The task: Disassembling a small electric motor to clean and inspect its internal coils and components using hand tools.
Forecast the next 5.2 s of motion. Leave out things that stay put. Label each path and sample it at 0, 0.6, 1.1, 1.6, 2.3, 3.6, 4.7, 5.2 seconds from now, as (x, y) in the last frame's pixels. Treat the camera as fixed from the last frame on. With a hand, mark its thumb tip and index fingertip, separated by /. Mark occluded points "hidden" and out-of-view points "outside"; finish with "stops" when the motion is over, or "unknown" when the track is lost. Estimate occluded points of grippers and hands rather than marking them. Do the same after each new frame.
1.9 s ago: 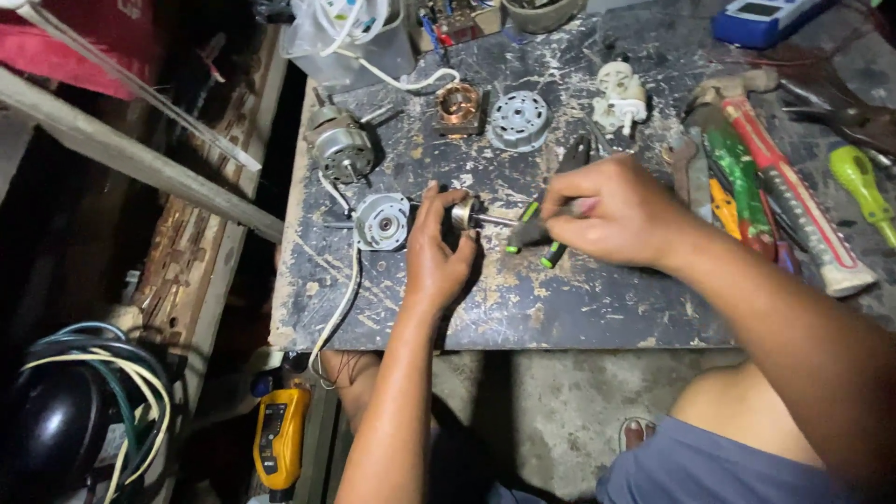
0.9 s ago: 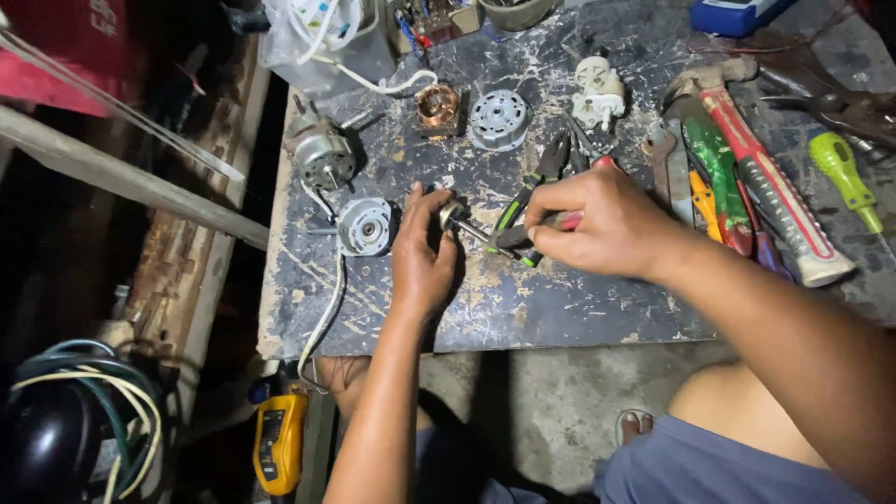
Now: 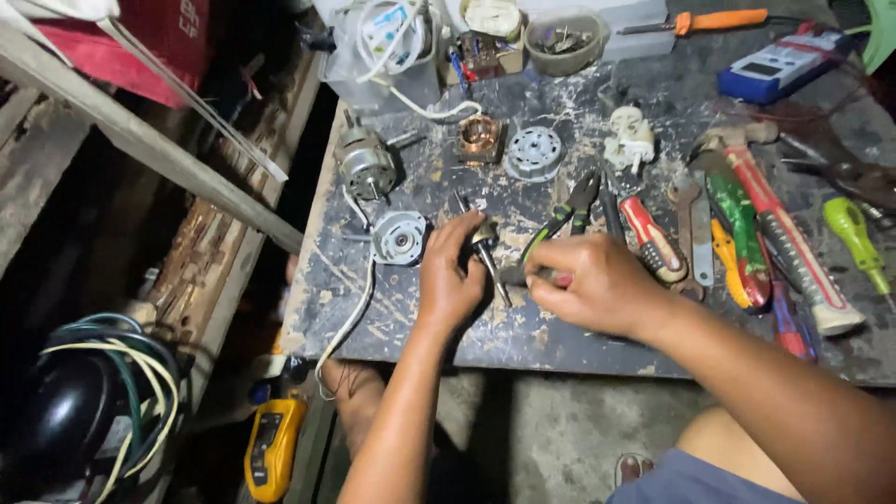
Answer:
metal motor rotor with shaft: (482, 238) (466, 235) (452, 228) (448, 217) (452, 219) (459, 228) stops
small paintbrush with pink handle: (532, 276) (523, 294) (554, 231) (598, 180) (555, 231) (549, 252) (526, 248) (511, 254)
green and black pliers: (567, 218) (567, 218) (567, 218) (567, 218) (542, 230) (546, 310) stops
left hand: (473, 263)/(484, 217) (475, 243)/(470, 219) (457, 230)/(452, 214) (449, 222)/(442, 205) (450, 222)/(447, 202) (464, 228)/(457, 212) (475, 237)/(471, 217) (470, 238)/(465, 219)
right hand: (536, 281)/(534, 283) (520, 301)/(533, 304) (566, 241)/(557, 239) (607, 201)/(605, 174) (567, 253)/(565, 228) (572, 264)/(548, 242) (529, 252)/(525, 247) (519, 261)/(512, 259)

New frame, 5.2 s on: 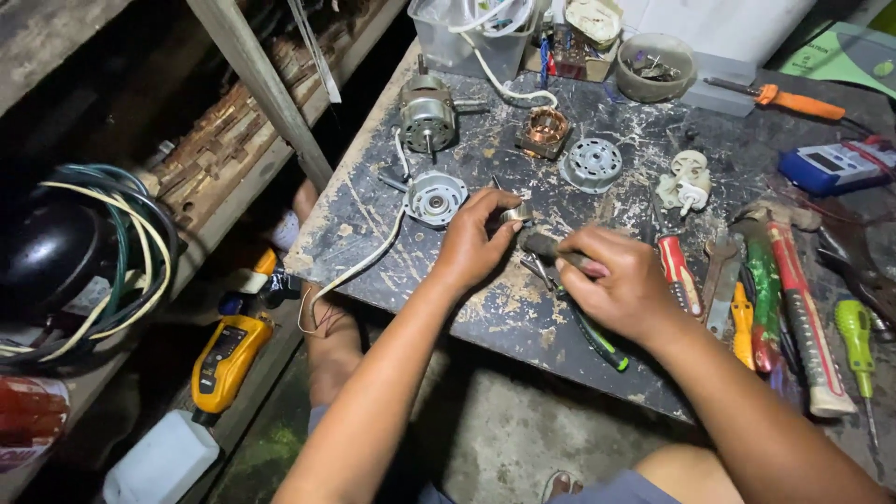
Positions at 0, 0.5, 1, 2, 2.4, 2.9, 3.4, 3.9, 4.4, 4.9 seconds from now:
small paintbrush with pink handle: (560, 252) (560, 250) (557, 257) (562, 259) (598, 289) (601, 290) (601, 289) (589, 291) (579, 273) (578, 261)
left hand: (517, 226)/(518, 207) (518, 226)/(514, 208) (516, 231)/(526, 206) (512, 232)/(507, 211) (517, 235)/(501, 220) (516, 228)/(494, 221) (512, 223)/(498, 215) stops
right hand: (565, 261)/(560, 256) (567, 262)/(565, 255) (560, 273)/(560, 267) (569, 272)/(567, 268) (606, 305)/(598, 304) (613, 306)/(609, 308) (615, 310)/(603, 292) (601, 312)/(599, 315) (584, 289)/(585, 294) (589, 282)/(583, 279)

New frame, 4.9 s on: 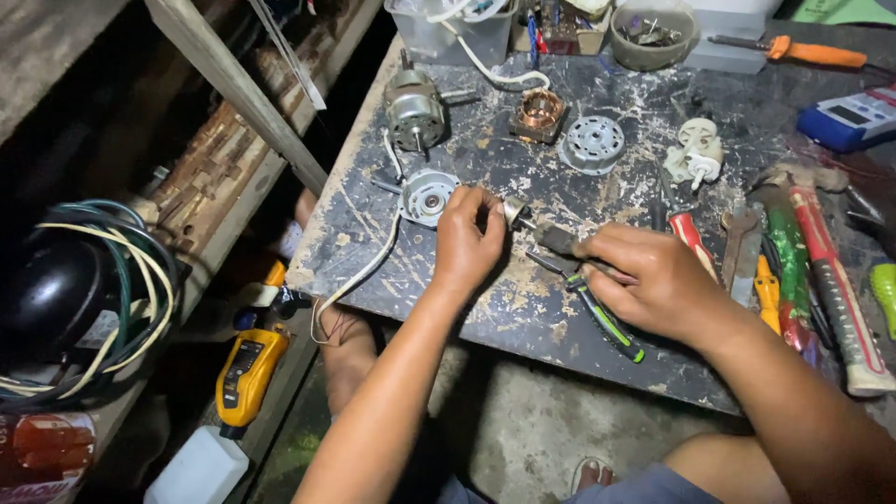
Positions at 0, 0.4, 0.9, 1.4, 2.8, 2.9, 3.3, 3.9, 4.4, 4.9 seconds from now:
small paintbrush with pink handle: (577, 249) (565, 244) (563, 245) (562, 248) (590, 266) (568, 250) (607, 273) stops
left hand: (498, 211)/(497, 211) (503, 213)/(496, 205) (507, 209)/(489, 213) (499, 215)/(498, 201) (509, 229)/(504, 204) (508, 229)/(505, 204) (515, 213)/(496, 206) (516, 233)/(508, 210) (507, 222)/(503, 198) (516, 223)/(502, 204)
right hand: (590, 271)/(584, 267) (577, 260)/(565, 255) (574, 261)/(565, 257) (572, 265)/(563, 259) (601, 286)/(590, 280) (578, 267)/(570, 262) (621, 293)/(606, 276) (610, 292)/(599, 284) (622, 293)/(605, 275) (619, 290)/(607, 283)

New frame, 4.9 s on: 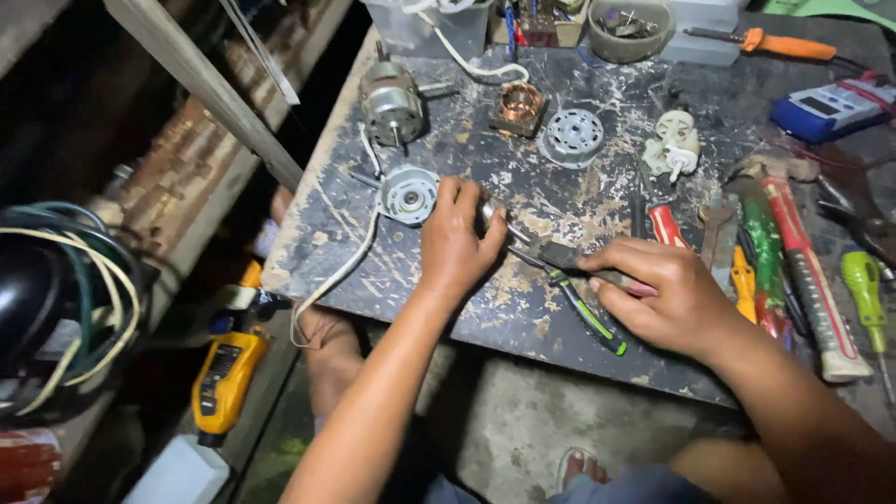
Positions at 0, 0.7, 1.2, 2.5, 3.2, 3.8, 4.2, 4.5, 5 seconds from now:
metal motor rotor with shaft: (491, 211) (471, 210) (488, 210) (492, 212) (489, 212) (496, 215) (484, 216) (481, 214) (489, 209)
small paintbrush with pink handle: (585, 265) (567, 264) (587, 267) (577, 266) (539, 243) (544, 238) (548, 240) (586, 255) (575, 245)
left hand: (498, 217)/(483, 199) (487, 212)/(464, 196) (495, 212)/(481, 197) (496, 208)/(488, 195) (492, 213)/(484, 194) (502, 213)/(490, 196) (489, 216)/(483, 199) (491, 209)/(476, 197) (493, 215)/(482, 193)
right hand: (600, 282)/(588, 276) (576, 280)/(567, 276) (596, 283)/(588, 282) (588, 276)/(572, 265) (554, 262)/(544, 254) (553, 250)/(534, 242) (556, 255)/(545, 246) (604, 275)/(588, 263) (586, 262)/(570, 254)

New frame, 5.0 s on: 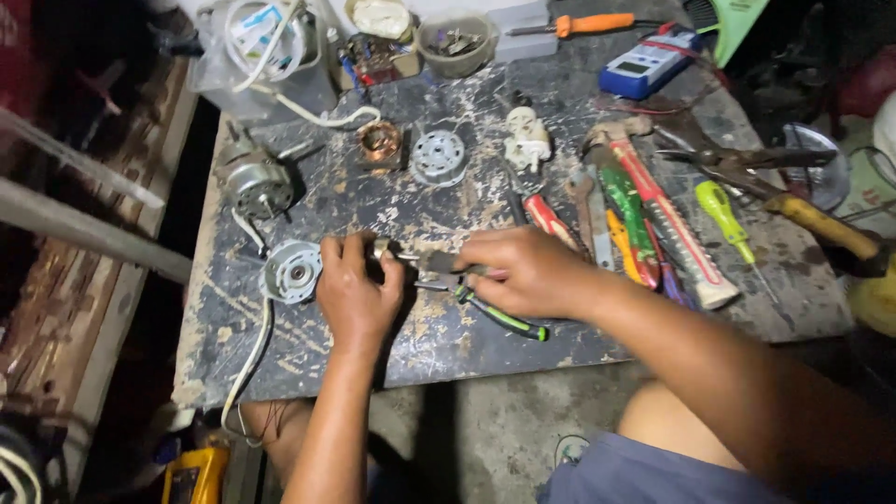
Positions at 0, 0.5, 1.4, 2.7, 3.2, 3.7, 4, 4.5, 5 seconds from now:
small paintbrush with pink handle: (463, 266) (470, 252) (452, 273) (490, 278) (481, 280) (463, 279) (465, 277) (476, 279) (477, 282)
right hand: (478, 278)/(461, 276) (489, 265)/(473, 266) (465, 286)/(453, 282) (503, 294)/(492, 291) (495, 294)/(485, 295) (473, 294)/(464, 292) (476, 291)/(467, 289) (488, 293)/(479, 289) (491, 297)/(482, 295)

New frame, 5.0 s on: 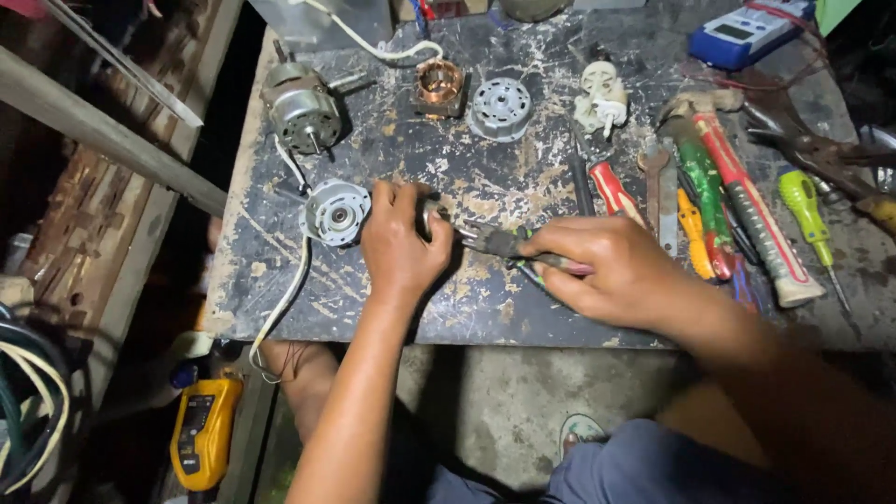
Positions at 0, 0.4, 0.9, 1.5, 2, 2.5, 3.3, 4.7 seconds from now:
metal motor rotor with shaft: (433, 216) (439, 214) (434, 209) (434, 207) (438, 211) (438, 206) (438, 207) (442, 199)
small paintbrush with pink handle: (529, 251) (541, 248) (518, 244) (530, 244) (526, 246) (526, 243) (523, 159) (523, 159)
left hand: (438, 220)/(426, 197) (439, 212)/(427, 199) (436, 210)/(428, 195) (437, 212)/(428, 193) (440, 227)/(440, 191) (437, 230)/(443, 185) stops
right hand: (542, 268)/(533, 266) (555, 265)/(546, 261) (529, 259)/(521, 254) (544, 262)/(537, 260) (546, 261)/(532, 263) (544, 259)/(532, 258) (476, 242)/(470, 204) (457, 212)/(465, 195)

